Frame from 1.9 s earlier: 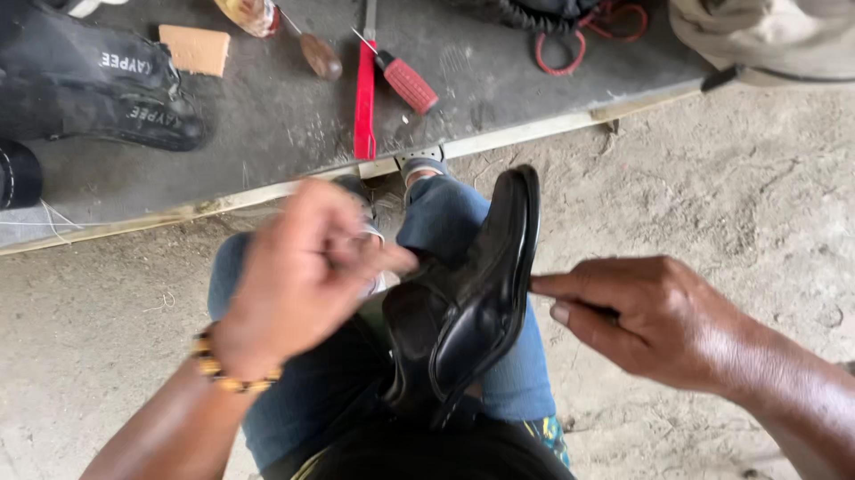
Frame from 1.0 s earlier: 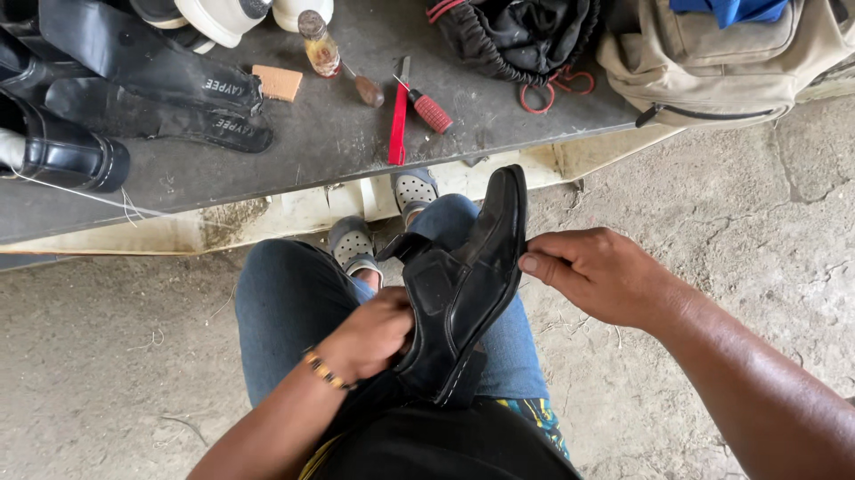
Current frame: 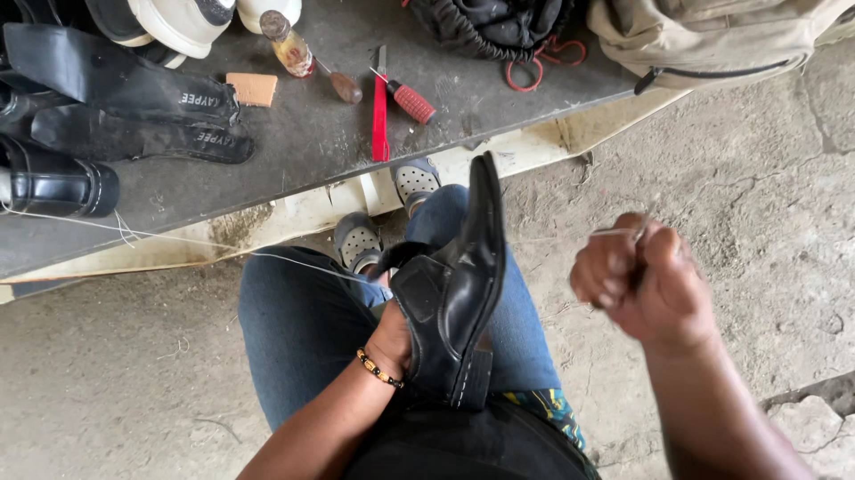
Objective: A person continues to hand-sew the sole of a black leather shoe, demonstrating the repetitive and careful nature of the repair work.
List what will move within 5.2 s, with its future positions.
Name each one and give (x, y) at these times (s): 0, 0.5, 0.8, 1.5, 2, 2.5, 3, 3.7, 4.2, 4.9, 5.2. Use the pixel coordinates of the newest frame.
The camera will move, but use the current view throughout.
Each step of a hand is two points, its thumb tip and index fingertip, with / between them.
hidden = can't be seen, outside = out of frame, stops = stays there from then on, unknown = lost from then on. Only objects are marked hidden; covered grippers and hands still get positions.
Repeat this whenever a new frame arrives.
black leather shoe: (454, 287) (457, 283) (460, 282) (460, 282) (460, 282) (461, 281) (467, 280) (481, 254) (478, 245) (474, 239) (473, 225)
stitching awl: (641, 247) (523, 255) (539, 249) (571, 267) (529, 240) (584, 250) (530, 260) (533, 277) (522, 277) (519, 268) (536, 272)
white sewing thread: (254, 253) (262, 254) (273, 241) (272, 239) (278, 251) (277, 251) (272, 248) (247, 220) (244, 206) stops
left hand: (442, 295)/(453, 290) (317, 313)/(325, 300) (327, 315)/(336, 303) (330, 321)/(335, 328) (320, 354)/(302, 371) (407, 337)/(416, 323) (344, 345)/(338, 374) (480, 301)/(439, 251) (467, 299)/(435, 251) (501, 303)/(461, 258) (506, 295)/(473, 250)
right hand: (667, 246)/(626, 288) (499, 275)/(508, 277) (545, 257)/(526, 247) (560, 281)/(546, 272) (512, 240)/(503, 222) (545, 269)/(541, 226) (492, 288)/(512, 274) (538, 300)/(518, 268) (527, 293)/(504, 270) (555, 285)/(511, 264) (546, 277)/(504, 280)

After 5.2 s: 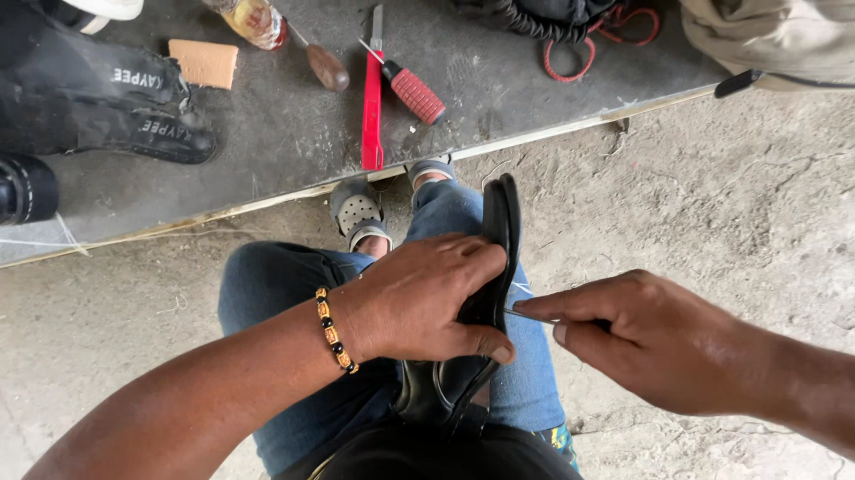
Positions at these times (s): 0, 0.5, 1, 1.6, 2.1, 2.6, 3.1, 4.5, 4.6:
black leather shoe: (484, 304) (479, 305) (464, 381) (455, 397) (466, 383) (469, 377) (470, 387) (485, 392) (485, 392)
stitching awl: (554, 320) (545, 312) (563, 330) (558, 316) (563, 320) (596, 312) (629, 364) (653, 417) outside
white sewing thread: (53, 243) (53, 243) (121, 271) (107, 294) (222, 287) (232, 299) (231, 333) (256, 307) (264, 334)
left hand: (516, 373)/(482, 295) (513, 369)/(473, 289) (376, 356)/(382, 345) (441, 348)/(450, 339) (448, 317)/(461, 308) (439, 312)/(455, 301) (401, 344)/(426, 332) (282, 353)/(294, 355) (277, 369)/(286, 388)
right hand: (565, 333)/(515, 321) (540, 328)/(513, 312) (569, 350)/(544, 328) (539, 332)/(531, 327) (536, 340)/(544, 337) (543, 329)/(612, 330) (643, 374)/(623, 396) (642, 419)/(640, 417) outside

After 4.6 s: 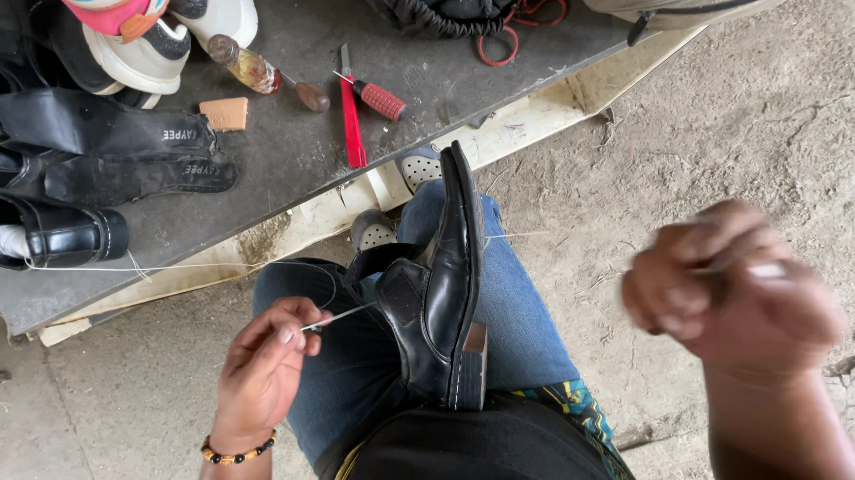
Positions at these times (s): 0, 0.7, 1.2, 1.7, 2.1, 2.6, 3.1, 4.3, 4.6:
black leather shoe: (438, 287) (440, 285) (435, 289) (441, 288) (412, 323) (399, 353) (400, 347) (417, 273) (417, 272)
stitching awl: (701, 271) (604, 282) (496, 265) (582, 237) (546, 216) (488, 228) (496, 233) (485, 289) (480, 286)
white sewing thread: (261, 264) (256, 280) (261, 276) (247, 298) (216, 289) (215, 306) (211, 312) (203, 258) (203, 258)
left hand: (292, 337)/(302, 353) (395, 343)/(399, 330) (351, 363)/(333, 398) (438, 345)/(449, 304) (387, 326)/(402, 308) (386, 348)/(408, 320) (400, 321)/(417, 316) (431, 322)/(390, 274) (435, 323)/(390, 274)
right hand: (751, 282)/(701, 272) (617, 263)/(603, 306) (461, 302)/(496, 274) (579, 236)/(558, 232) (524, 231)/(517, 218) (478, 247)/(467, 223) (474, 256)/(467, 237) (490, 311)/(468, 282) (494, 309)/(466, 282)

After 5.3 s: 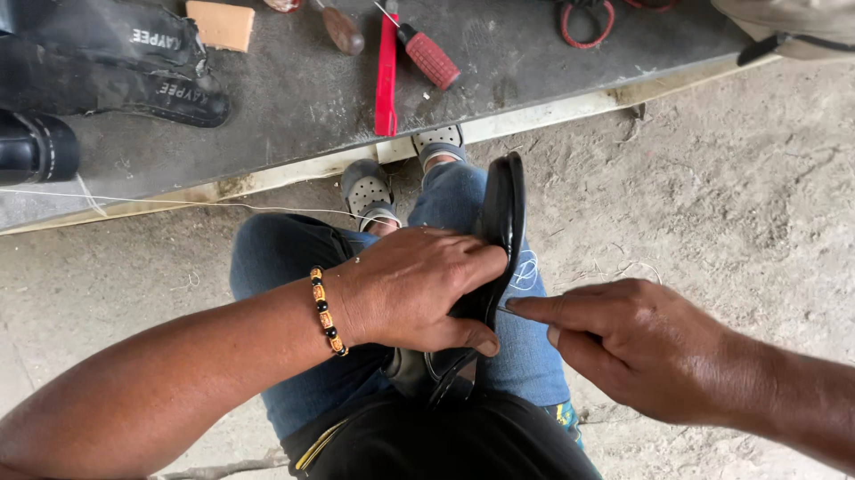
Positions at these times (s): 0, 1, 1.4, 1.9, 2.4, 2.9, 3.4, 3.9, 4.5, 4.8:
black leather shoe: (484, 287) (480, 300) (461, 330) (465, 340) (459, 344) (466, 333) stops
stitching awl: (521, 315) (585, 276) (583, 292) (571, 297) (558, 312) (569, 293) (558, 293) (549, 300) (561, 291) (563, 293)
white sewing thread: (240, 205) (106, 222) (125, 325) (193, 286) (203, 289) (204, 262) (197, 267) (217, 268) (211, 258) (180, 340)
left hand: (502, 366)/(472, 294) (364, 270)/(346, 251) (288, 464)/(286, 456) (402, 331)/(421, 323) (474, 317)/(484, 297) (365, 342)/(365, 330) (418, 340)/(427, 345) (448, 329)/(457, 318) (286, 340)/(287, 323) (272, 461)/(273, 459)
right hand: (556, 340)/(510, 311) (575, 296)/(553, 275) (568, 318)/(551, 292) (550, 312)/(539, 304) (526, 321)/(538, 334) (546, 307)/(540, 306) (536, 310)/(535, 308) (531, 313)/(552, 327) (541, 309)/(549, 311) (539, 317)/(572, 327)

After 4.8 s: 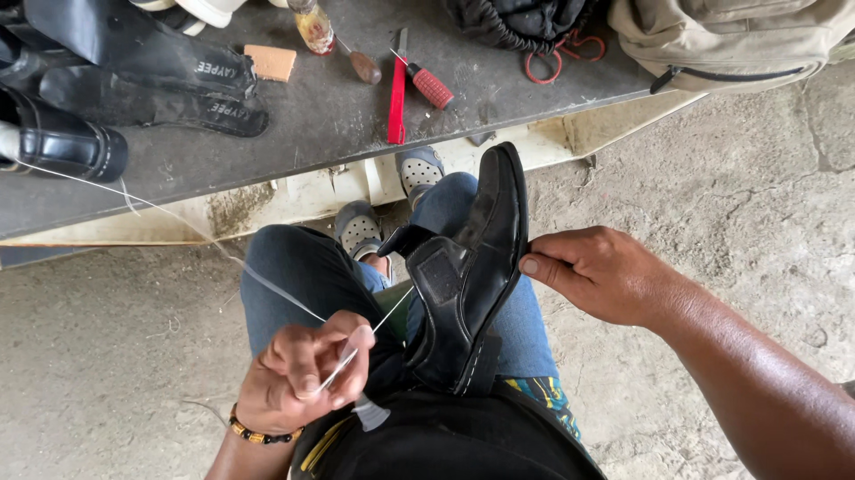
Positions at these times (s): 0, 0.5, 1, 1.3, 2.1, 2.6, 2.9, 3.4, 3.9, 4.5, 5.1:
stitching awl: (545, 253) (548, 248) (541, 250) (539, 250) (556, 239) (548, 279) (535, 249) (537, 260) (534, 259) (544, 253) (533, 243)
white sewing thread: (240, 263) (233, 253) (228, 267) (242, 263) (256, 230) (276, 237) (278, 236) (282, 241) (281, 239) (289, 234) (279, 237)
left hand: (304, 389)/(306, 383) (379, 300)/(371, 261) (341, 361)/(354, 348) (449, 315)/(451, 321) (443, 285)/(449, 290) (377, 319)/(384, 314) (325, 313)/(334, 313) (327, 310)/(336, 311) (331, 313)/(341, 313) (325, 325)/(317, 350) (411, 330)/(413, 338)
right hand: (528, 274)/(555, 285) (536, 265)/(530, 273) (527, 264)/(530, 278) (523, 265)/(524, 274) (525, 263)/(550, 265) (549, 274)/(525, 276) (544, 261)/(527, 249) (549, 270)/(530, 260) (546, 271)/(527, 261) (526, 262)/(525, 234) (505, 284)/(522, 247)

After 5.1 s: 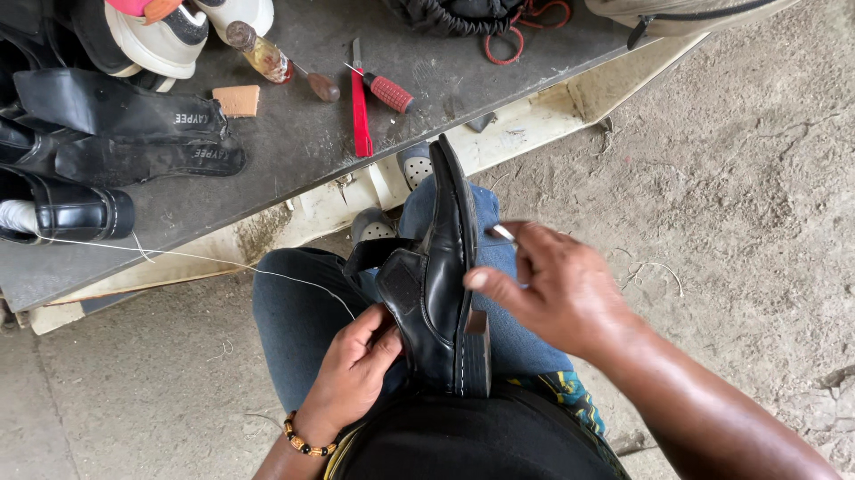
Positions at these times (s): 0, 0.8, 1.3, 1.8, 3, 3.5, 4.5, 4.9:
black leather shoe: (437, 277) (449, 270) (347, 350) (343, 363) (321, 337) (322, 341) (434, 280) (431, 279)
stitching awl: (508, 236) (547, 247) (469, 273) (403, 312) (400, 291) (385, 293) (493, 260) (491, 257)
white sewing thread: (254, 269) (251, 280) (220, 292) (202, 276) (178, 272) (174, 273) (216, 298) (212, 296)
left hand: (404, 338)/(409, 345) (452, 309)/(454, 279) (339, 352)/(352, 329) (343, 376)/(346, 341) (346, 348)/(353, 337) (346, 346)/(348, 328) (325, 343)/(329, 332) (385, 328)/(393, 325)
right hand: (480, 284)/(500, 241) (548, 254)/(532, 245) (480, 302)/(466, 290) (409, 327)/(385, 300) (408, 296)/(389, 306) (386, 301)/(387, 309) (508, 272)/(493, 264) (484, 268)/(487, 266)

